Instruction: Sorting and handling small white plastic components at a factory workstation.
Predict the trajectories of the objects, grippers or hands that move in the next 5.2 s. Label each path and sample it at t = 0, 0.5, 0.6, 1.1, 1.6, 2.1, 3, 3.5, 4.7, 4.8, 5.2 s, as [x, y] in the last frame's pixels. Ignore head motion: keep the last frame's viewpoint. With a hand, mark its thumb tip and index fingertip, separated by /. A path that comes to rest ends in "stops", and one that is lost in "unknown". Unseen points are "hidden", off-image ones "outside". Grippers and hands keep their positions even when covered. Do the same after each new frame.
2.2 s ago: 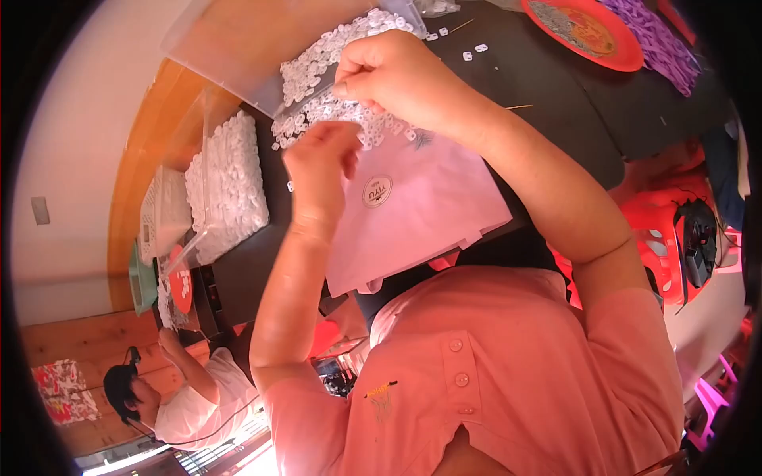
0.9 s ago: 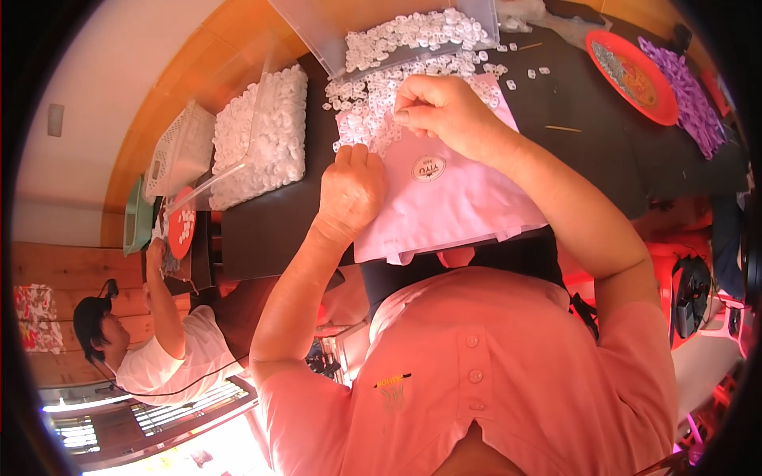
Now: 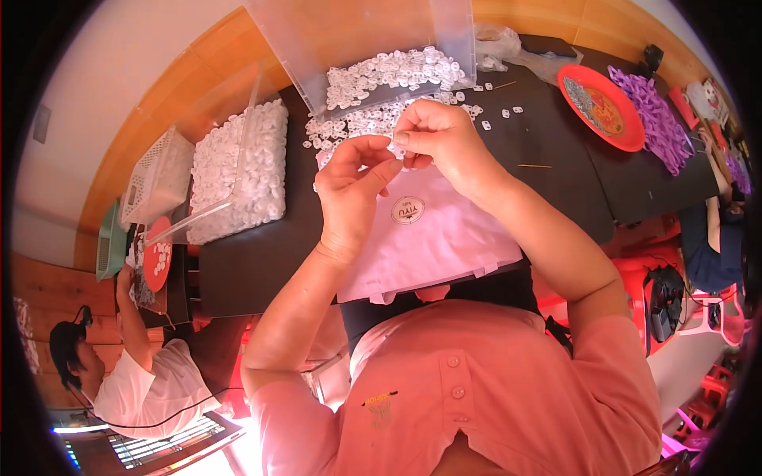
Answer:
small white plastic component: [395, 149] [392, 160] [388, 158] [378, 159] [375, 156] [375, 161] [370, 161] [375, 154] [376, 160] [379, 159] [382, 159]
left hand: [395, 159]/[388, 148] [390, 169]/[384, 162] [385, 164]/[381, 162] [374, 166]/[373, 158] [370, 164]/[368, 152] [371, 167]/[369, 156] [367, 164]/[363, 158] [357, 152]/[370, 152] [376, 163]/[378, 169] stops
right hand: [397, 135]/[402, 139] [393, 147]/[394, 152] [391, 148]/[392, 152] [387, 154]/[391, 159] [392, 153]/[392, 151] [393, 156]/[390, 154] [387, 157]/[383, 154] [396, 152]/[390, 145] [389, 160]/[387, 157] [390, 149]/[386, 142] [396, 154]/[389, 150]

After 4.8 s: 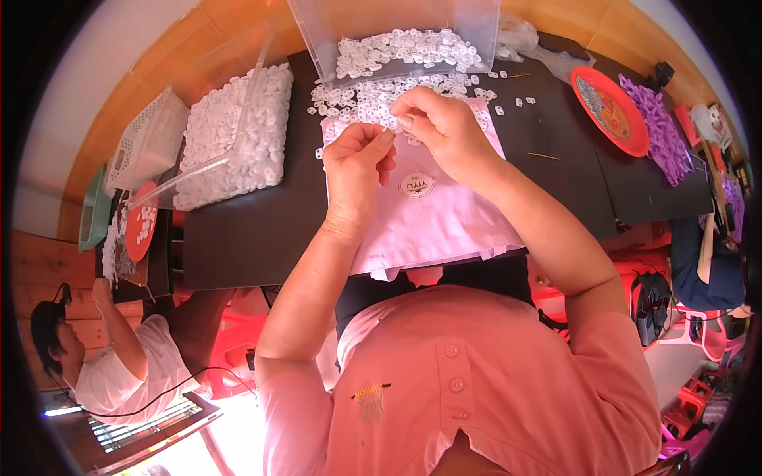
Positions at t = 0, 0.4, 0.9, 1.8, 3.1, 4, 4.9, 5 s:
small white plastic component: [392, 129] [395, 129] [392, 133] [433, 172] hidden [380, 89] [419, 88] [419, 88]
left hand: [388, 131]/[389, 139] [388, 132]/[391, 139] [388, 131]/[389, 138] [432, 172]/[429, 176] [346, 129]/[353, 132] [370, 90]/[376, 90] [399, 101]/[403, 103] [399, 102]/[403, 103]
right hand: [405, 119]/[402, 111] [410, 125]/[404, 120] [406, 134]/[401, 132] [409, 124]/[402, 120] [388, 97]/[392, 92] [386, 147]/[382, 136] [427, 90]/[421, 84] [427, 90]/[421, 84]

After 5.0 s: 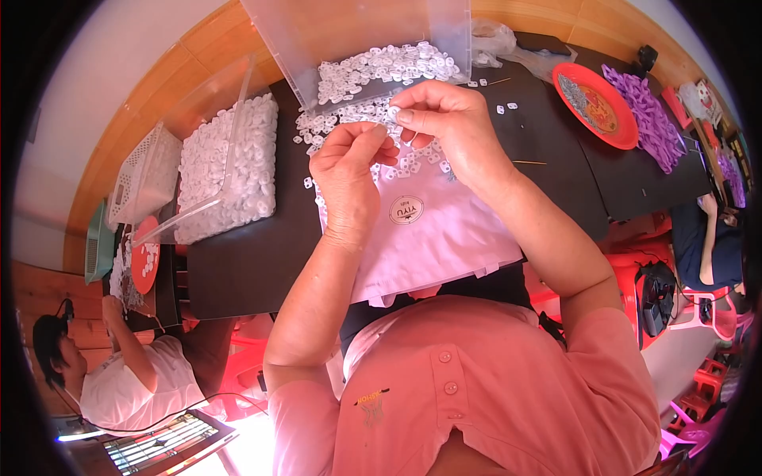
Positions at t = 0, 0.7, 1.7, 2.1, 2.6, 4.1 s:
small white plastic component: [394, 113] [398, 125] [400, 140] [398, 145] [397, 154] [394, 153]
left hand: [376, 129]/[381, 130] [407, 141]/[394, 117] [418, 156]/[399, 128] [417, 161]/[397, 136] [414, 168]/[394, 147] [415, 160]/[396, 140]
right hand: [401, 114]/[396, 109] [407, 118]/[398, 110] [405, 130]/[410, 141] [406, 137]/[412, 150] [406, 146]/[413, 160] [402, 146]/[412, 162]

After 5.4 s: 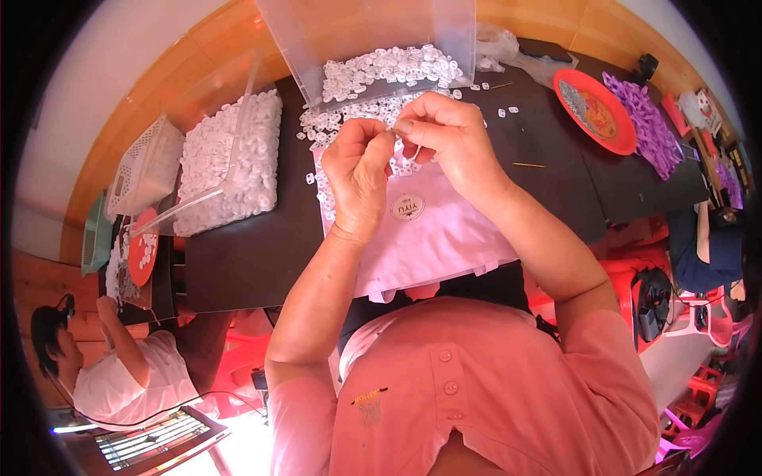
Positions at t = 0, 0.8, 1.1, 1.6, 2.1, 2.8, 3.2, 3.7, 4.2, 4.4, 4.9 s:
small white plastic component: [391, 131] [399, 115] [392, 118] [407, 104] [403, 110] [399, 113] [392, 119] [400, 116] [399, 132] [394, 133] [395, 151]
left hand: [387, 131]/[390, 137] [390, 122]/[391, 127] [387, 122]/[390, 128] [383, 120]/[387, 126] [386, 121]/[389, 128] [394, 123]/[394, 126] [391, 127]/[394, 130] [399, 131]/[393, 124] [410, 145]/[399, 118] [406, 147]/[397, 123] [407, 165]/[389, 139]
right hand: [402, 124]/[402, 129] [414, 116]/[410, 114] [408, 120]/[403, 117] [414, 106]/[402, 93] [411, 112]/[396, 100] [410, 112]/[399, 103] [403, 120]/[393, 113] [414, 106]/[407, 114] [409, 118]/[409, 137] [405, 120]/[406, 142] [403, 141]/[410, 158]

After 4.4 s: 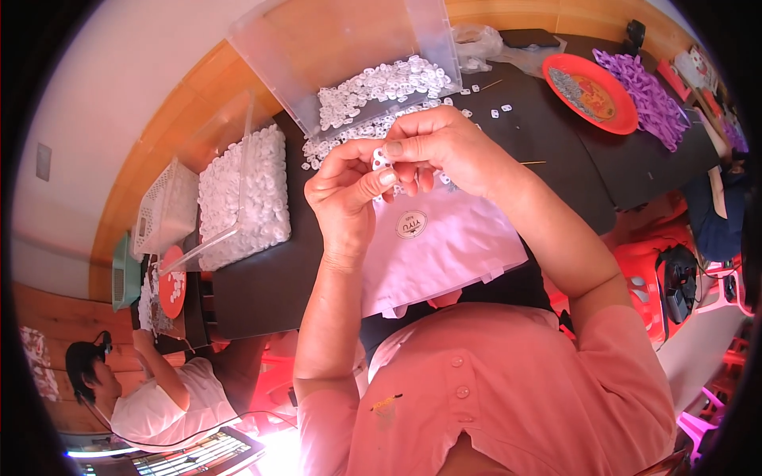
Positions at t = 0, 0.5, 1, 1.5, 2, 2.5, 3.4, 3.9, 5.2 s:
small white plastic component: [381, 158] [381, 177] [380, 178] [387, 138] [384, 150] [382, 153] [391, 138] [390, 140] [384, 149]
left hand: [394, 170]/[383, 148] [394, 189]/[376, 166] [393, 189]/[372, 167] [373, 152]/[376, 144] [380, 157]/[384, 159] [380, 159]/[386, 163] [376, 157]/[378, 161] [379, 159]/[380, 163] [382, 156]/[387, 160]
right hand: [389, 145]/[394, 165] [386, 167]/[398, 181] [385, 172]/[398, 188] [390, 134]/[400, 146] [391, 151]/[397, 157] [390, 152]/[394, 157] [395, 135]/[396, 143] [394, 139]/[396, 144] [388, 143]/[395, 154]

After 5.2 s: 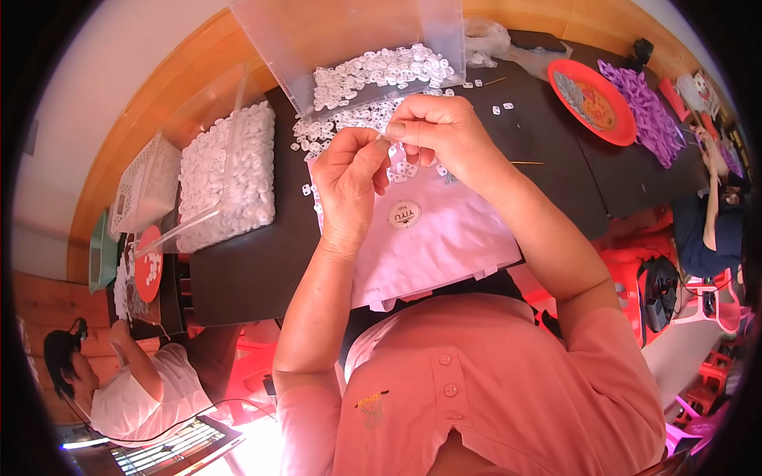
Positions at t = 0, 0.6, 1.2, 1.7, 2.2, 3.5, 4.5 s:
small white plastic component: [385, 134] [386, 129] [424, 119] [515, 124] [515, 126] [472, 128] [409, 158]
left hand: [382, 141]/[386, 147] [383, 138]/[387, 144] [383, 134]/[386, 136] [399, 144]/[398, 144] [404, 148]/[404, 147] [427, 164]/[425, 154] [421, 167]/[407, 158]
right hand: [390, 128]/[395, 140] [391, 122]/[396, 136] [429, 110]/[432, 122] [519, 123]/[524, 122] [517, 127]/[527, 126] [474, 125]/[486, 136] [418, 150]/[425, 168]

